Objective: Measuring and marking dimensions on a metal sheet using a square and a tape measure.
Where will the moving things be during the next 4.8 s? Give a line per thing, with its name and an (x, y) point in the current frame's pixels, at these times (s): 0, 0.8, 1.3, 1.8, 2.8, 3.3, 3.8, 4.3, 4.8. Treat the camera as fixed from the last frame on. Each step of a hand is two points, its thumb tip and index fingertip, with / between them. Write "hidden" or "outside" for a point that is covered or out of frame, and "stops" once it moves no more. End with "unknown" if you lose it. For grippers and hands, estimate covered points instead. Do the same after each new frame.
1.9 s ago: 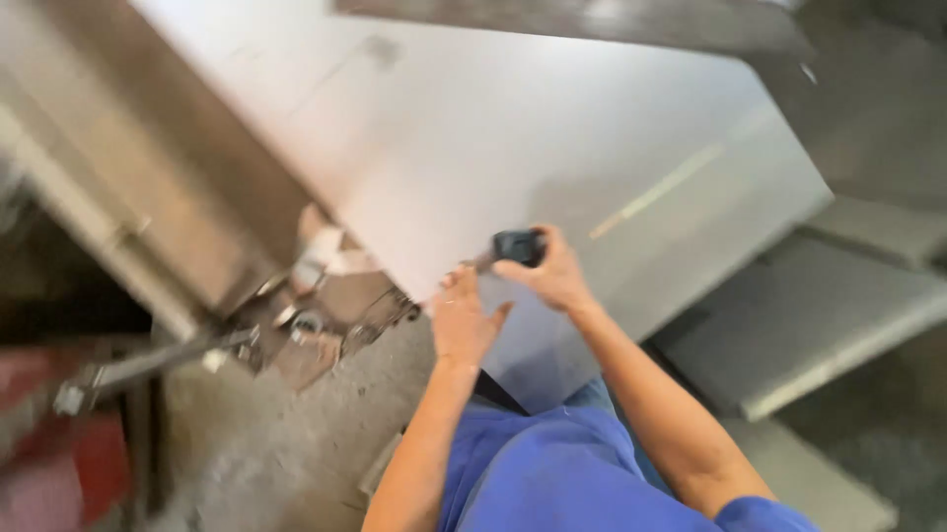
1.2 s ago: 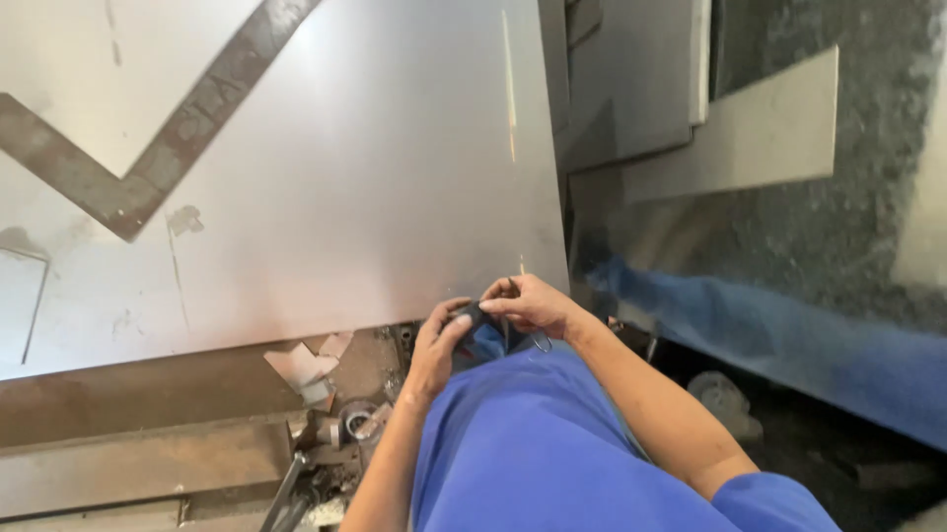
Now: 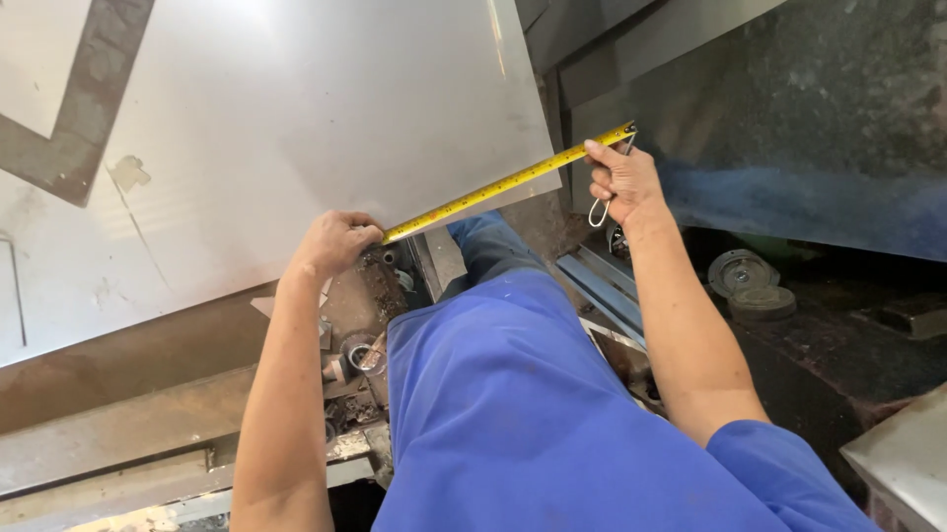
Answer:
yellow tape measure with black case: (488, 191) (479, 194) (480, 192) (505, 181) (306, 209) (288, 209) (266, 212) (238, 228) (258, 230)
metal scriber with loop handle: (601, 207) (574, 223) (570, 224) (581, 209) (384, 181) stops
left hand: (377, 232)/(380, 229) (383, 221)/(365, 224) (388, 219)/(367, 222) (403, 230)/(391, 230) (383, 212)/(393, 211) (171, 234)/(180, 224) (336, 194)/(343, 190) (355, 195)/(365, 192) (363, 200)/(371, 194)
right hand: (591, 145)/(598, 148) (559, 170)/(568, 175) (554, 170)/(566, 173) (570, 142)/(575, 154) (400, 268)/(377, 204) (563, 155)/(554, 136) (522, 165)/(523, 159) (493, 172)/(499, 166) (503, 167)/(514, 152)

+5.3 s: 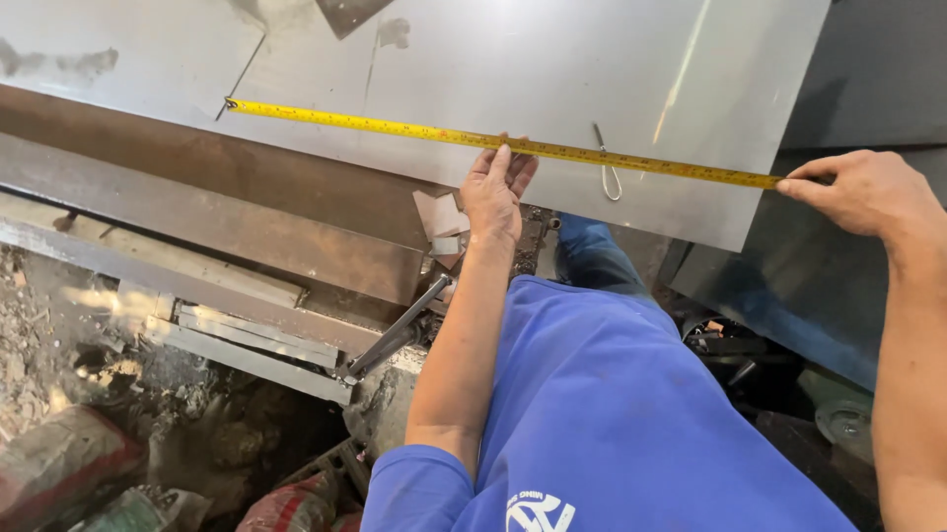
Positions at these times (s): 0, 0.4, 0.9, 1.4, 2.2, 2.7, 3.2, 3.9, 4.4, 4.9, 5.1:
yellow tape measure with black case: (518, 145) (487, 123) (465, 107) (464, 118) (512, 124) (500, 118) (463, 121) (473, 124) (485, 125) (468, 124) (471, 126)
left hand: (503, 147)/(507, 136) (471, 134)/(471, 112) (441, 121)/(440, 99) (441, 128)/(445, 115) (481, 129)/(486, 116) (469, 125)/(477, 111) (447, 128)/(453, 116) (444, 130)/(451, 117) (455, 131)/(462, 120) (448, 130)/(454, 119) (447, 131)/(452, 119)
right hand: (785, 189)/(804, 183) (786, 150)/(806, 148) (784, 121)/(807, 118) (776, 137)/(786, 127) (808, 165)/(820, 162) (804, 157)/(821, 152) (783, 151)/(790, 141) (782, 155)/(788, 148) (789, 156)/(797, 149) (786, 156)/(793, 145) (783, 157)/(790, 147)

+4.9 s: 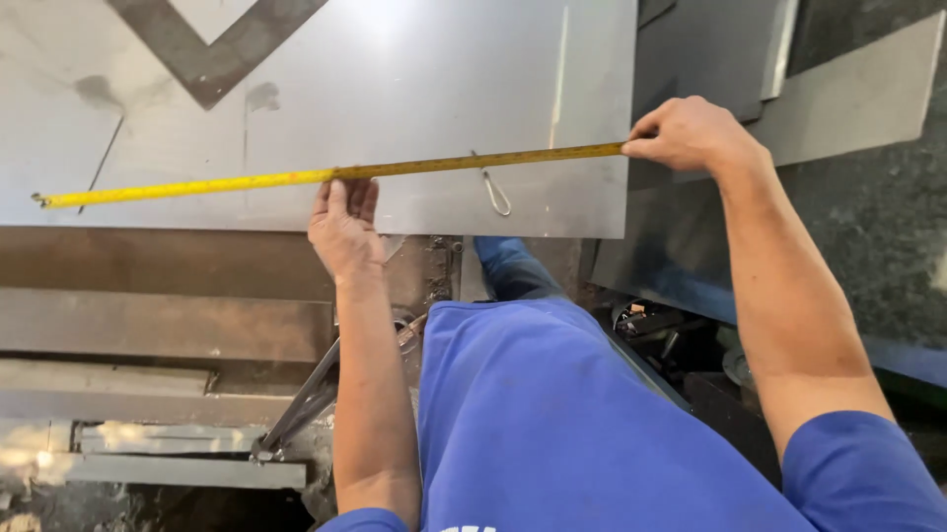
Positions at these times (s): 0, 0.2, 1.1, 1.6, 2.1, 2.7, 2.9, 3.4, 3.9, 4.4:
yellow tape measure with black case: (352, 173) (355, 174) (364, 175) (366, 176) (366, 175) (367, 177) (366, 176) (378, 173) stops

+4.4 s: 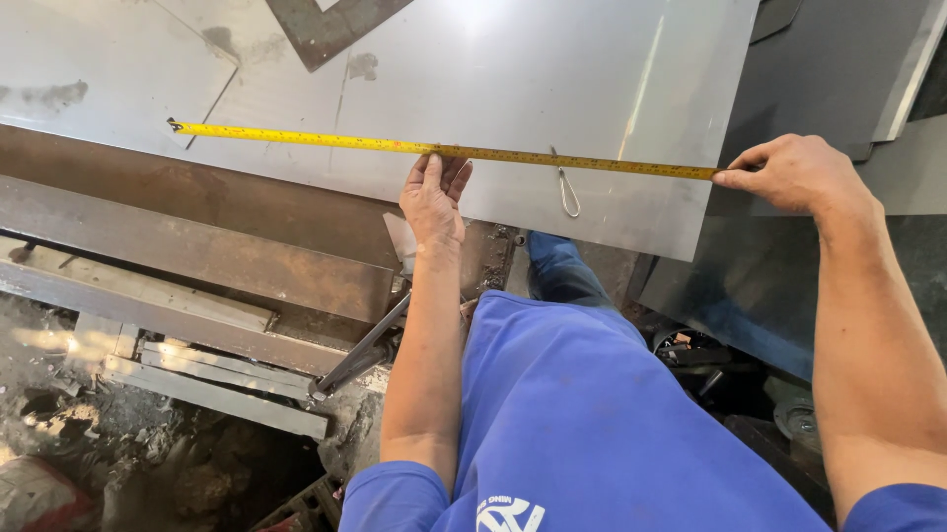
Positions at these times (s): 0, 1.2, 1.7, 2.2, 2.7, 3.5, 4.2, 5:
yellow tape measure with black case: (459, 151) (686, 183) (630, 158) (628, 234) (622, 231) (610, 226) (607, 225) (604, 239)
metal scriber with loop handle: (565, 185) (565, 185) (550, 184) (719, 285) (700, 272) (704, 268) (699, 266) (697, 282)
left hand: (431, 157)/(437, 147) (555, 237)/(549, 223) (502, 215)/(499, 205) (513, 207)/(499, 203) (505, 198)/(481, 191) (500, 202)/(469, 191) (498, 201)/(469, 192) (494, 213)/(465, 202)
right hand: (716, 179)/(738, 175) (644, 191)/(630, 202) (562, 199)/(566, 192) (716, 256)/(710, 267) (704, 246)/(703, 253) (700, 241)/(697, 249) (692, 239)/(690, 244) (689, 255)/(686, 262)

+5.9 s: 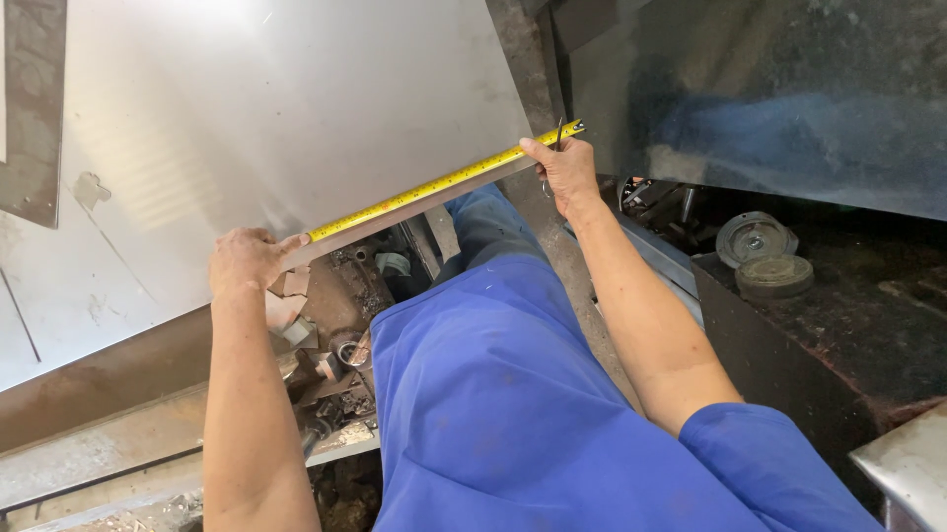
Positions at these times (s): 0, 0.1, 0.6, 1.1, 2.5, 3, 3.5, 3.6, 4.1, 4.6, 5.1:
yellow tape measure with black case: (432, 186) (433, 186) (431, 186) (423, 195) (396, 208) (395, 207) (403, 199) stops
metal scriber with loop handle: (552, 160) (552, 160) (548, 176) (565, 165) (565, 167) (561, 169) (565, 171) (565, 186) (503, 206) (371, 292) (369, 290)
left hand: (308, 242)/(277, 250) (308, 242)/(278, 252) (304, 242)/(273, 252) (269, 263)/(230, 271) (260, 273)/(219, 288) (256, 273)/(216, 291) (257, 269)/(215, 281) (256, 270)/(214, 282) (255, 271)/(215, 288) (256, 271)/(210, 274) (255, 268)/(207, 269)
right hand: (524, 144)/(533, 151) (524, 143)/(532, 151) (525, 144)/(537, 145) (540, 139)/(553, 136) (541, 139)/(553, 138) (536, 140)/(547, 140) (542, 133)/(552, 136) (546, 135)/(555, 145) (483, 223)/(495, 211) (376, 320)/(359, 228) (368, 320)/(359, 226)

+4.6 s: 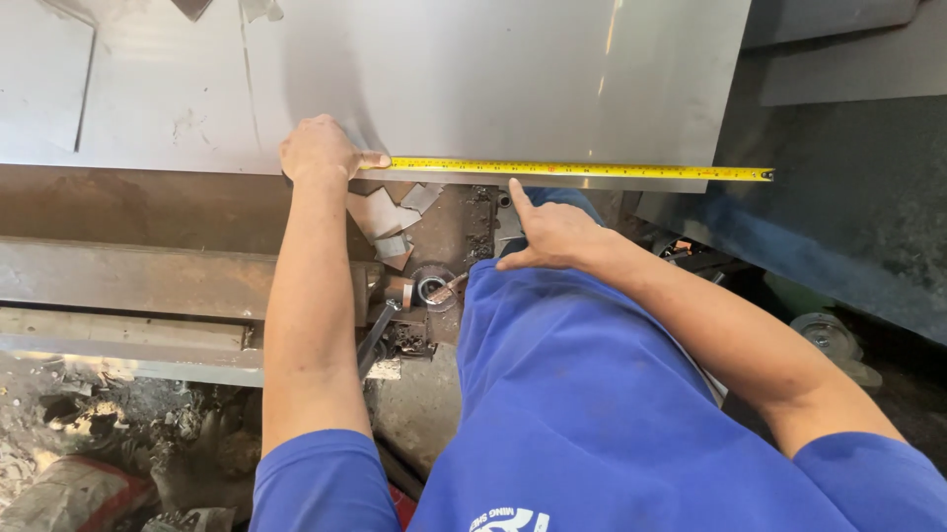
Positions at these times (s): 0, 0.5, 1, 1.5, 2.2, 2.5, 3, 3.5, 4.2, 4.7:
metal scriber with loop handle: (507, 239) (501, 237) (500, 233) (527, 223) (544, 211) (551, 206) (495, 201) (487, 202) (485, 206) (464, 154)
right hand: (503, 268)/(521, 175) (491, 264)/(519, 172) (489, 261)/(518, 168) (513, 250)/(551, 164) (575, 229)/(632, 154) (535, 234)/(569, 152) (478, 239)/(497, 149) (476, 240)/(491, 151) (475, 240)/(492, 150) (464, 154)/(462, 148)

